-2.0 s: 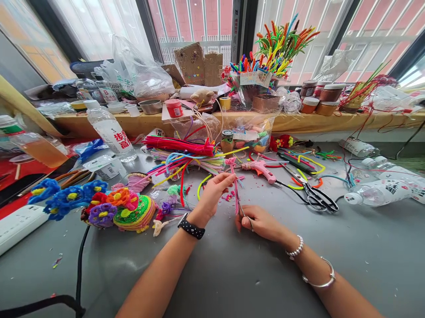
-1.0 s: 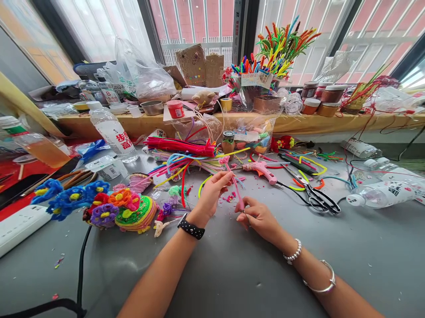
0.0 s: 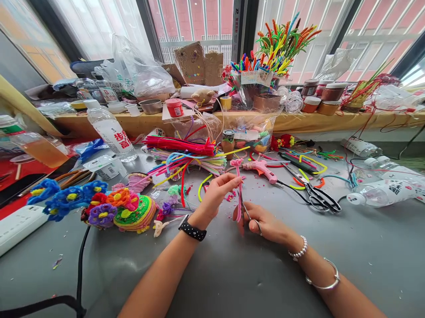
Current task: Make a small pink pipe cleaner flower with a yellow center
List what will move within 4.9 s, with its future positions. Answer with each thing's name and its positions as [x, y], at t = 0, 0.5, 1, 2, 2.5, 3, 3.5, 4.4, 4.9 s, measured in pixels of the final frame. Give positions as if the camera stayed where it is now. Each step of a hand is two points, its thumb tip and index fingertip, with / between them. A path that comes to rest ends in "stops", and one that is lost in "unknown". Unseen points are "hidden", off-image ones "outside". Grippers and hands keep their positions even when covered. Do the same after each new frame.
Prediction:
left hand: [241, 180]/[241, 184] [238, 178]/[239, 182] [235, 177]/[235, 180] [237, 178]/[238, 183] [242, 180]/[243, 185] [236, 175]/[238, 180] [237, 177]/[241, 182] [232, 174]/[234, 176] [239, 178]/[242, 184]
right hand: [252, 225]/[243, 238] [248, 221]/[244, 237] [243, 220]/[248, 236] [249, 223]/[240, 235] [247, 223]/[244, 235] [243, 222]/[243, 236] [247, 223]/[243, 239] stops

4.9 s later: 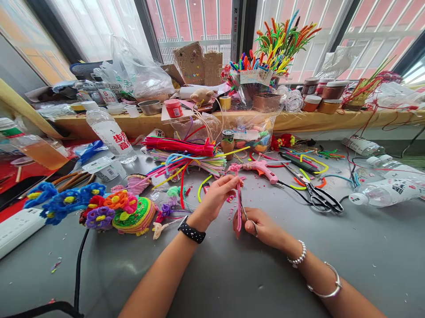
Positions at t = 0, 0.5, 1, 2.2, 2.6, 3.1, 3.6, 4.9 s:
pink pipe cleaner flower: [239, 191] [230, 182] [251, 186] [237, 185] [241, 184] [235, 181] [231, 178] [231, 177]
small metal scissors: [244, 214] [249, 202] [261, 192] [261, 197] [256, 199] [261, 197] [247, 217] [245, 218]
left hand: [239, 179]/[242, 185] [227, 171]/[232, 175] [241, 189]/[243, 190] [237, 176]/[239, 179] [244, 183]/[242, 183] [241, 182]/[237, 181] [232, 176]/[230, 173] [235, 177]/[235, 177]
right hand: [248, 223]/[238, 239] [247, 208]/[249, 230] [257, 191]/[252, 213] [242, 206]/[238, 210] [242, 204]/[242, 210] [245, 203]/[239, 214] [248, 230]/[238, 246] [247, 233]/[238, 246]

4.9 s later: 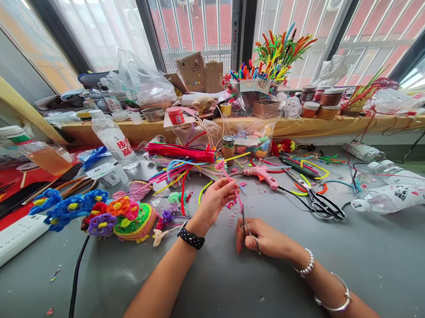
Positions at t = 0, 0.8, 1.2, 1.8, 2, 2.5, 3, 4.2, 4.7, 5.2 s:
pink pipe cleaner flower: [232, 183] [232, 183] [232, 183] [231, 183] [229, 182] [225, 177] [247, 199] [228, 180] stops
left hand: [235, 183]/[236, 183] [237, 183]/[236, 183] [236, 183]/[235, 183] [234, 182]/[233, 179] [233, 182]/[232, 178] [230, 179]/[230, 177] [250, 202]/[252, 203] [229, 179]/[231, 176] stops
right hand: [248, 240]/[239, 254] [247, 238]/[243, 256] [247, 239]/[244, 257] [241, 233]/[252, 256] [240, 232]/[253, 257] [249, 231]/[243, 249] [253, 225]/[242, 248] [251, 232]/[236, 245] [250, 233]/[237, 245] [247, 233]/[239, 245]

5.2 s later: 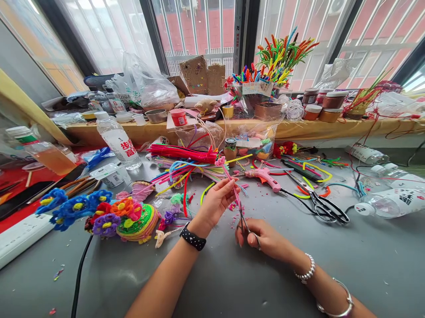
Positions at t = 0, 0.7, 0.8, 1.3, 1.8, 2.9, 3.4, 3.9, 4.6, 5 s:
right hand: [251, 236]/[242, 247] [252, 230]/[243, 245] [251, 230]/[243, 246] [255, 229]/[240, 247] [253, 232]/[241, 248] [243, 227]/[248, 248] [244, 227]/[248, 247] [251, 230]/[247, 247] stops

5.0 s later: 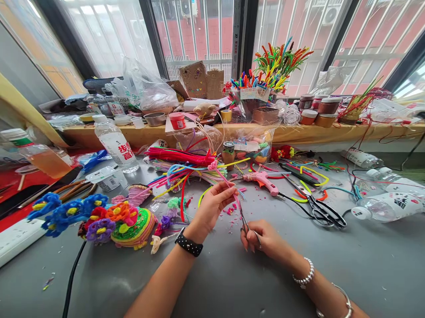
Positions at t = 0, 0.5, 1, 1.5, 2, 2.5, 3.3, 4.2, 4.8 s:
pink pipe cleaner flower: [229, 185] [230, 186] [228, 185] [226, 184] [232, 186] [233, 188] [231, 185] [235, 189] [237, 189]
small metal scissors: [244, 223] [243, 222] [243, 225] [245, 220] [243, 223] [243, 225] [244, 225] [254, 210] [260, 206]
left hand: [235, 190]/[233, 186] [237, 192]/[236, 188] [233, 189]/[232, 185] [231, 187]/[231, 185] [237, 192]/[238, 190] [240, 194]/[239, 191] [235, 190]/[236, 187] [245, 198]/[240, 202] [245, 197]/[243, 200]
right hand: [247, 232]/[247, 251] [249, 232]/[243, 252] [241, 231]/[247, 250] [247, 229]/[248, 248] [249, 236]/[242, 251] [246, 236]/[244, 251] [239, 230]/[249, 247] [242, 219]/[243, 230] [247, 213]/[240, 221]

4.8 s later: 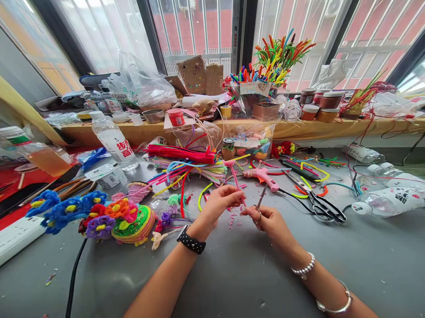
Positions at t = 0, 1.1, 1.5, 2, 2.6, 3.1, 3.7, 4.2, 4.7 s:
pink pipe cleaner flower: [237, 185] [234, 184] [233, 183] [235, 185] [236, 187] [238, 190] [233, 184] [230, 182] [229, 182]
small metal scissors: [260, 202] [261, 202] [247, 216] [244, 226] [243, 228] [242, 228] [242, 228] [242, 225] [243, 224]
left hand: [245, 193]/[243, 196] [241, 189]/[239, 192] [238, 187]/[236, 190] [241, 189]/[238, 194] [242, 190]/[239, 194] [245, 194]/[239, 199] [240, 187]/[236, 193] [234, 185]/[233, 189] [233, 183]/[232, 187]
right hand: [247, 208]/[240, 217] [251, 205]/[244, 221] [250, 228]/[237, 245] [250, 243]/[242, 258] [250, 246]/[243, 262] [247, 246]/[244, 264] [242, 239]/[248, 260] [237, 234]/[248, 256] [239, 231]/[250, 255]

